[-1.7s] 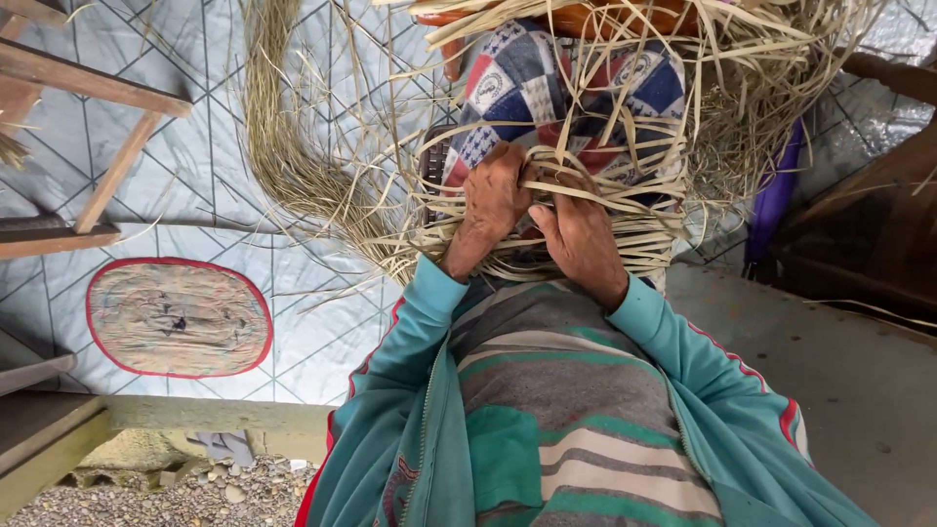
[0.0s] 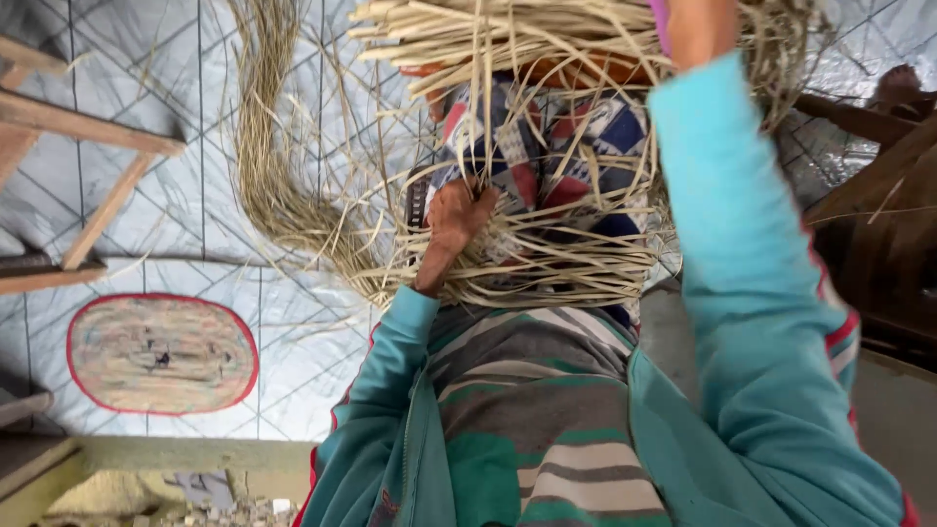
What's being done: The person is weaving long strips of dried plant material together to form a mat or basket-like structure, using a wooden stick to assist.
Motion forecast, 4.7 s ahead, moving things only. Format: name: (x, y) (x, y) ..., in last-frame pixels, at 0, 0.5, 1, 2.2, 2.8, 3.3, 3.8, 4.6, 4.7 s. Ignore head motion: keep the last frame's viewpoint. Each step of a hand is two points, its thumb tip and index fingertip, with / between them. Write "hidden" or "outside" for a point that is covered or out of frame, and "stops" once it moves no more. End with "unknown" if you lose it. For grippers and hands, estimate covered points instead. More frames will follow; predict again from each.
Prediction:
dried plant strip: hidden hidden (460, 178) (496, 250) (514, 212) (637, 185) (717, 168) (557, 219) (562, 198)
left hand: (493, 195)/(482, 206) (513, 192)/(477, 195) (444, 204)/(438, 207) (425, 214)/(436, 212) (312, 218)/(325, 222) (246, 208)/(271, 208) (388, 209)/(396, 208) (436, 209)/(448, 213) (403, 204)/(409, 204)
right hand: outside (516, 232)/(518, 210) (493, 286)/(496, 283) (563, 286)/(557, 287) (722, 232)/(718, 214) outside unknown

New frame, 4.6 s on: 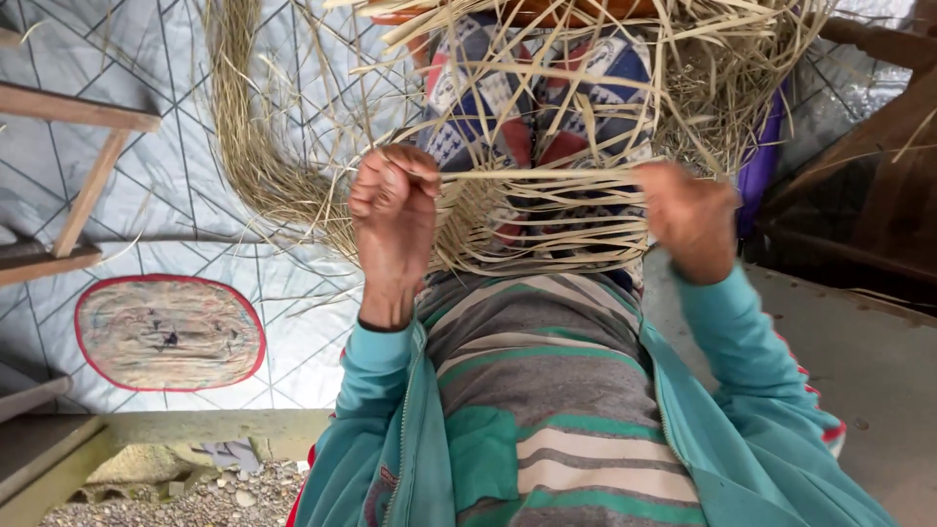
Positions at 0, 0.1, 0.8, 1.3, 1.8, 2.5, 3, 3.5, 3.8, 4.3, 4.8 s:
dried plant strip: (534, 174) (540, 151) (513, 148) (500, 125) (438, 157) (488, 169) (482, 168) (475, 155) (485, 144) (495, 148) (498, 126)
left hand: (394, 166)/(409, 170) (357, 162)/(365, 162) (302, 149)/(304, 151) (424, 159)/(409, 100) (250, 169)/(263, 178) (484, 176)/(467, 181) (419, 172)/(424, 176) (455, 153)/(441, 169) (449, 162)/(451, 176) (465, 162)/(463, 181) (464, 180)/(457, 185)
right hand: (646, 184)/(633, 173) (697, 153)/(687, 146) (854, 181)/(858, 182) (556, 148)/(551, 141) (603, 145)/(602, 147) (501, 167)/(498, 158) (530, 163)/(529, 161) (483, 152)/(485, 147) (512, 132)/(515, 126) (521, 138)/(529, 135) (536, 114)/(543, 104)

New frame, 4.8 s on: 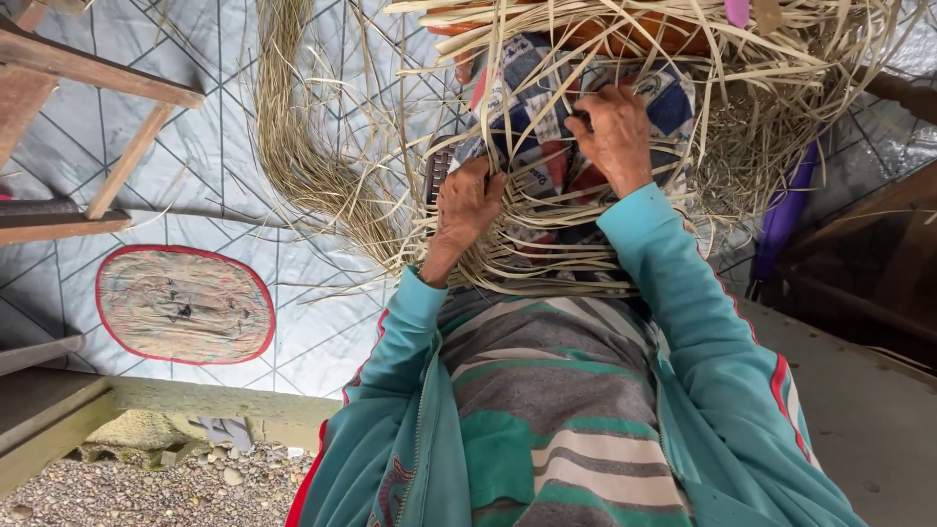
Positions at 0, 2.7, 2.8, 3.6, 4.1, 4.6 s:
partly woven straw mat: (505, 234) (522, 228) (522, 227) (522, 244) (518, 232) (522, 226)
flat wooden stick: (767, 16) hidden hidden (826, 136) (855, 191) (797, 135)
dried plant strip: hidden hidden hidden (723, 179) (597, 155) (590, 124)
left hand: (495, 182)/(488, 187) (520, 170)/(510, 179) (526, 176)/(515, 186) (542, 221)/(536, 217) (530, 190)/(527, 186) (542, 190)/(536, 143)

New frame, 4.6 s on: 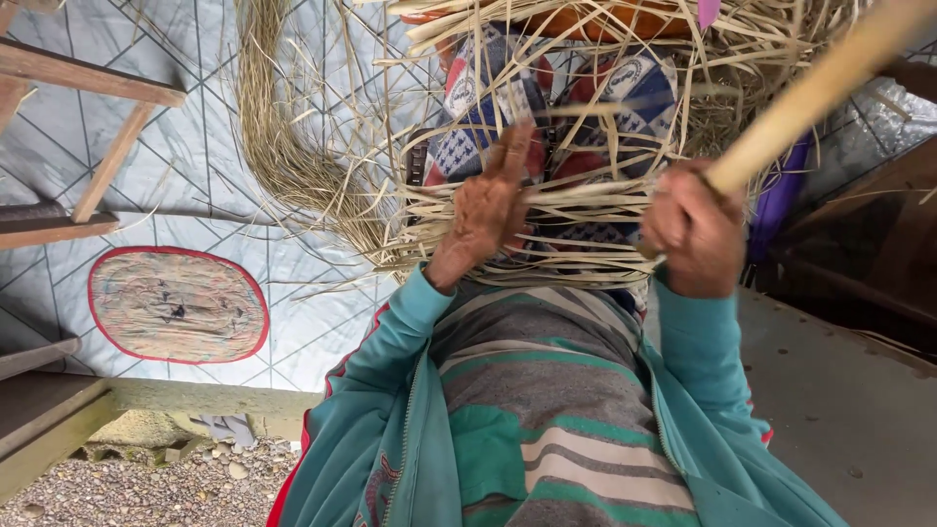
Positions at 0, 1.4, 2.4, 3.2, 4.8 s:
flat wooden stick: (791, 117) (573, 90) (617, 83) (696, 54) outside
dried plant strip: (578, 111) (595, 131) (604, 131) (596, 154) (279, 154)
left hand: (532, 180)/(524, 132) (578, 133)/(579, 118) (596, 102)/(598, 102) (586, 124)/(584, 137) (19, 405)/(57, 445)
right hand: (685, 184)/(678, 174) (603, 143)/(624, 145) (611, 161)/(622, 168) (633, 104)/(623, 113) outside

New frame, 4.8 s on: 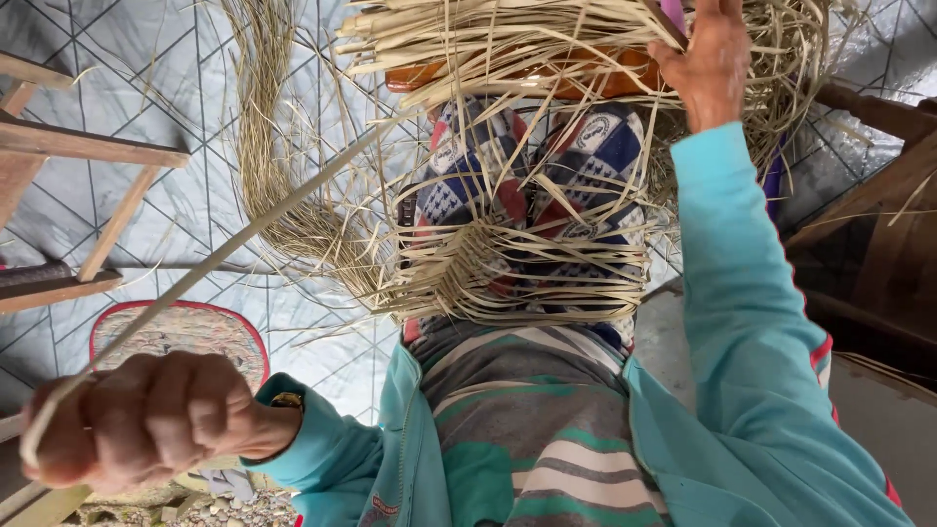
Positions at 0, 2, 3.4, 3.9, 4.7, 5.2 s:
flat wooden stick: (666, 26) (636, 25) (660, 24) (799, 165) (680, 142) (603, 99)
dried plant strip: (278, 212) (383, 121) (377, 116) (628, 181) (573, 167) (564, 156)
left hand: (46, 457)/(79, 493) (228, 182)/(233, 183) (134, 179)/(146, 166) (500, 227)/(505, 220) (538, 192)/(546, 199) (556, 189)/(571, 179)
right hand: (652, 42)/outside (628, 50)/(624, 36) (647, 25)/(635, 21) (847, 129)/(864, 92) (598, 162)/(600, 157) (564, 116)/(584, 161)

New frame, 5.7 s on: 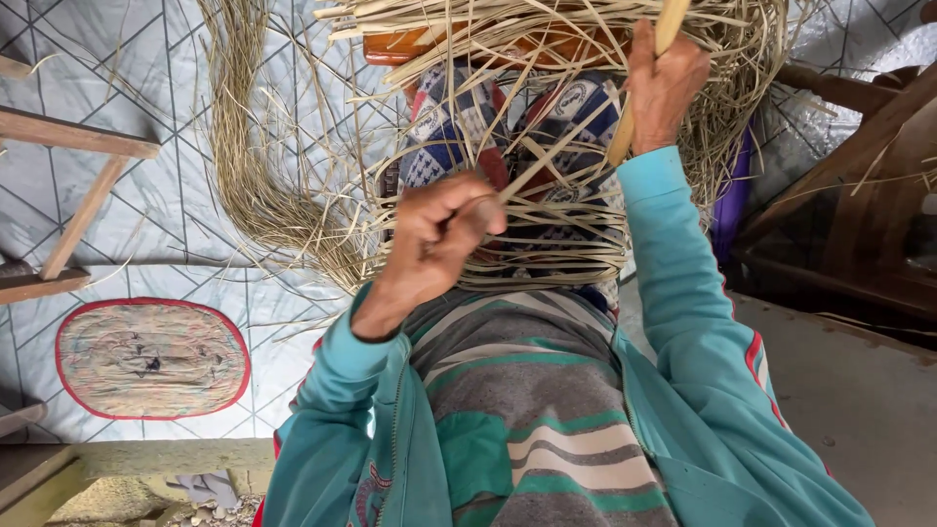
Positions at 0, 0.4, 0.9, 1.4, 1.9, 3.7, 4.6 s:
flat wooden stick: (656, 51) (716, 67) (644, 61) (616, 53) (704, 35) (753, 81) (634, 47)
dried plant strip: (559, 146) (414, 165) (553, 116) (563, 119) (497, 122) (583, 110) (538, 107)
left hand: (489, 215)/(499, 225) (108, 248)/(84, 226) (489, 127)/(519, 100) (529, 141)/(536, 150) (331, 162)/(327, 139) (524, 103)/(519, 93) (553, 143)/(566, 152)
right hand: (641, 22)/(636, 64) (696, 67)/(701, 86) (615, 56)/(612, 96) (595, 24)/(606, 78) (684, 37)/(687, 77) (720, 76)/(699, 56) (611, 27)/(607, 70)

